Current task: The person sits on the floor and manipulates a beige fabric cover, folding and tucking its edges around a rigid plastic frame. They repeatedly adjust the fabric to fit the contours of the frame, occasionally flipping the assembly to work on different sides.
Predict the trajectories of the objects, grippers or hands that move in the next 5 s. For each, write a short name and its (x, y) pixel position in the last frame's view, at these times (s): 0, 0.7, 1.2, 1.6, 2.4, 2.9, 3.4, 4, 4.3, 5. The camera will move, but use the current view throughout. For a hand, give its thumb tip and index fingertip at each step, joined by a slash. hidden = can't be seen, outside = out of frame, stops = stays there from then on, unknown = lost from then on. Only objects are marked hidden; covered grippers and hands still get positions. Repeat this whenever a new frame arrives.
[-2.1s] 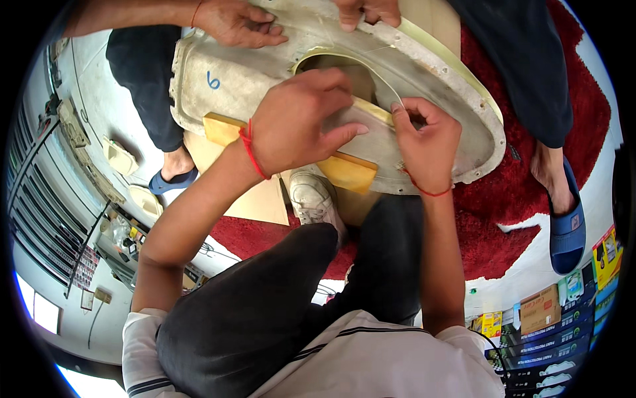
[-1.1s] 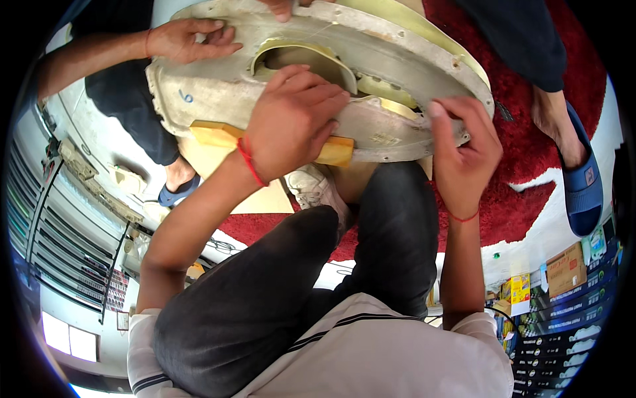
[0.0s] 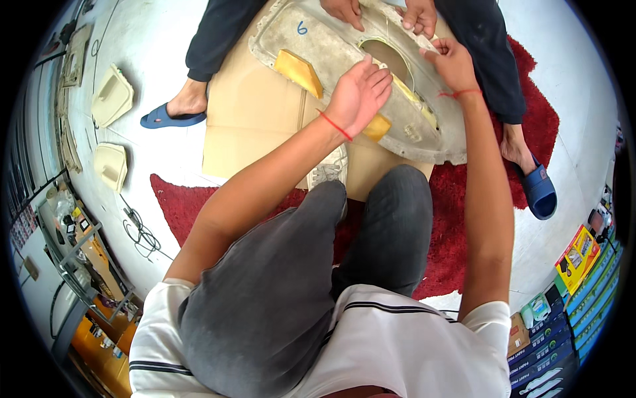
plastic door panel with beige fabric cover: (368, 70) (397, 65) (466, 49) (473, 53) (355, 103) (364, 108) (370, 101) (371, 107) (375, 103) (368, 114)
left hand: (366, 58)/(381, 68) (369, 56)/(415, 52) (449, 84)/(471, 90) (463, 44)/(477, 57) (281, 77)/(315, 66) (263, 77)/(301, 64) (256, 84)/(300, 76) (251, 73)/(291, 56) (267, 71)/(301, 54) (294, 75)/(324, 77)
right hand: (421, 51)/(432, 49) (443, 119)/(452, 129) (526, 107)/(529, 118) (521, 63)/(525, 78) (403, 132)/(398, 118) (317, 168)/(328, 141) (307, 160)/(315, 117) (376, 206)/(367, 174) (369, 164)/(366, 145) (354, 112)/(356, 109)

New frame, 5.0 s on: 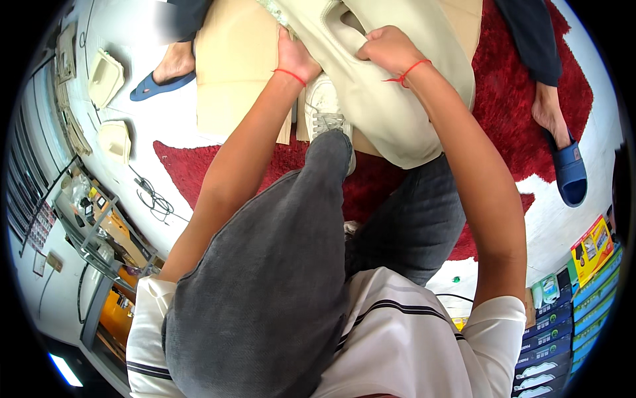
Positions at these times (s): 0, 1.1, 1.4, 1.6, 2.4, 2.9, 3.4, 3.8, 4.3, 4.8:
plastic door panel with beige fabric cover: (378, 55) (381, 50) (381, 50) (381, 53) (380, 54) (384, 54) (394, 63) (407, 64) (382, 46) (430, 35)
left hand: (286, 17)/(324, 16) (356, 72)/(362, 61) (358, 70)/(365, 61) (354, 72)/(361, 63) (365, 78)/(369, 60) (362, 79)/(373, 71) (380, 111)/(391, 75) (302, 27)/(288, 20) (324, 44)/(331, 45) (411, 57)/(406, 17)
right hand: (359, 52)/(363, 49) (371, 49)/(386, 51) (367, 51)/(375, 56) (371, 63)/(378, 60) (381, 60)/(377, 56) (406, 40)/(399, 40) (415, 77)/(413, 75) (419, 30)/(410, 29) (427, 37)/(413, 35) (443, 82)/(448, 73)

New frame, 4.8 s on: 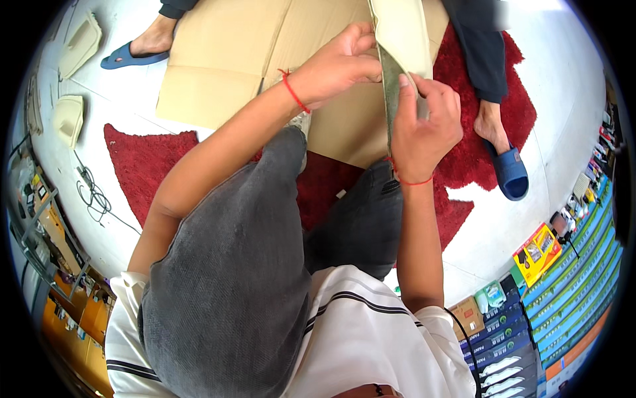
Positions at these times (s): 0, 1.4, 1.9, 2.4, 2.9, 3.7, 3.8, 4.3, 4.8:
plastic door panel with beige fabric cover: (402, 50) (336, 71) (319, 64) (319, 65) (315, 64) (311, 62) (305, 62) (296, 65) (288, 70)
left hand: (385, 63)/(384, 35) outside (312, 27)/(318, 0) (303, 37)/(297, 44) (316, 11)/(297, 32) (292, 26)/(273, 42) (287, 28)/(268, 47) (280, 32)/(263, 50) (271, 28)/(253, 49)
right hand: (407, 86)/(412, 79) (339, 67)/(361, 24) (349, 32)/(352, 24) (338, 49)/(344, 39) (345, 23)/(346, 22) (321, 13)/(329, 4) (318, 25)/(332, 9) (310, 34)/(318, 20) (296, 27)/(313, 15)

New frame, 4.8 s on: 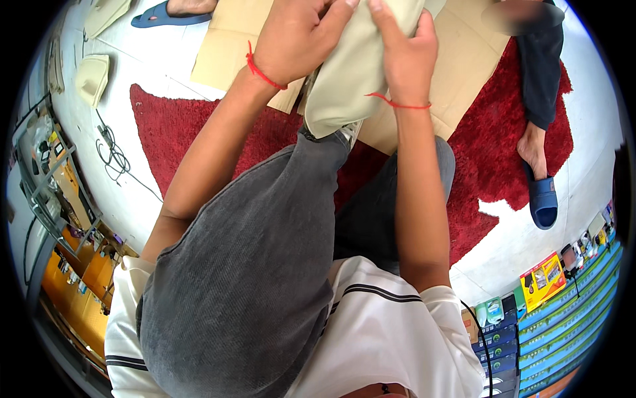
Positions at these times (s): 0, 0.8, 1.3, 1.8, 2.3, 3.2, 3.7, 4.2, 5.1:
plastic door panel with beige fabric cover: (360, 50) (351, 57) (358, 44) (382, 31) (383, 32) (397, 34) (399, 15) (400, 17) (387, 41)
left hand: (349, 1)/(324, 19) (350, 11)/(339, 29) (350, 11)/(341, 26) (367, 10)/(345, 20) (370, 12)/(349, 23) (387, 32)/(370, 34) outside outside outside
right hand: (375, 6)/outside (353, 71)/(370, 27) (338, 108)/(343, 64) (393, 19)/(409, 4) (394, 14)/(415, 7) (397, 15)/(416, 11) (414, 16)/(419, 21) outside (393, 22)/(436, 11)

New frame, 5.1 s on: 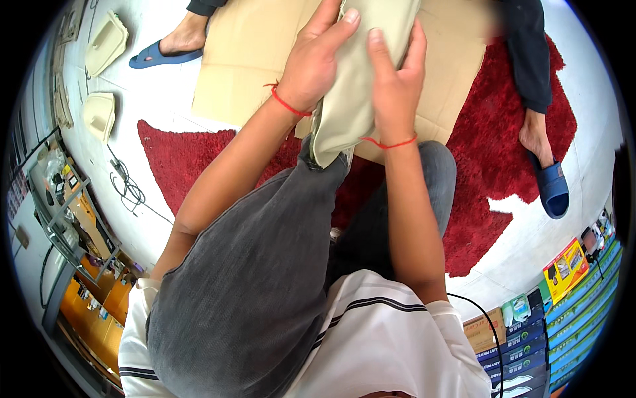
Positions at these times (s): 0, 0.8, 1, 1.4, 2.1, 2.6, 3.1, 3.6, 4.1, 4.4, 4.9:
plastic door panel with beige fabric cover: (363, 55) (332, 86) (324, 87) (322, 74) outside outside (326, 12) (351, 16) (375, 12) (380, 15) outside
left hand: (354, 9)/outside (321, 117)/(307, 66) (310, 128)/(298, 70) (315, 113)/(291, 20) (249, 41)/(221, 15) (248, 59)/(241, 28) (298, 68)/(296, 43) (328, 26)/(345, 18) (344, 14)/(364, 13) (351, 19)/(367, 10) (341, 51)/(343, 22)
right hand: (363, 34)/(408, 14) (342, 101)/(371, 61) (327, 115)/(355, 63) (325, 88)/(380, 33) (266, 26)/outside (283, 44)/outside (326, 54)/(360, 13) (351, 41)/outside (382, 60)/(410, 15) (371, 50)/(413, 31) (352, 60)/(404, 37)

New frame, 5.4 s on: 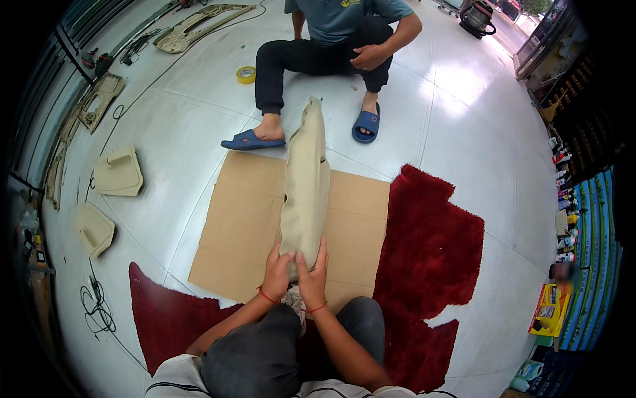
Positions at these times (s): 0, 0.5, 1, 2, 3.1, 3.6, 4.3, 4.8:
plastic door panel with beige fabric cover: (305, 194) (293, 229) (288, 236) (305, 245) (299, 236) (302, 224) (300, 244) (299, 245)
left hand: (289, 251)/(291, 234) (273, 248)/(281, 237) (270, 243)/(280, 234) (295, 260)/(293, 238) (284, 228)/(300, 226) (281, 217)/(297, 212) (275, 223)/(293, 218) (278, 220)/(294, 218)
right hand: (295, 254)/(323, 238) (288, 253)/(314, 229) (281, 259)/(310, 230) (301, 271)/(305, 263) (300, 273)/(298, 268) (300, 254)/(299, 231) (299, 254)/(321, 223) (292, 258)/(316, 224)

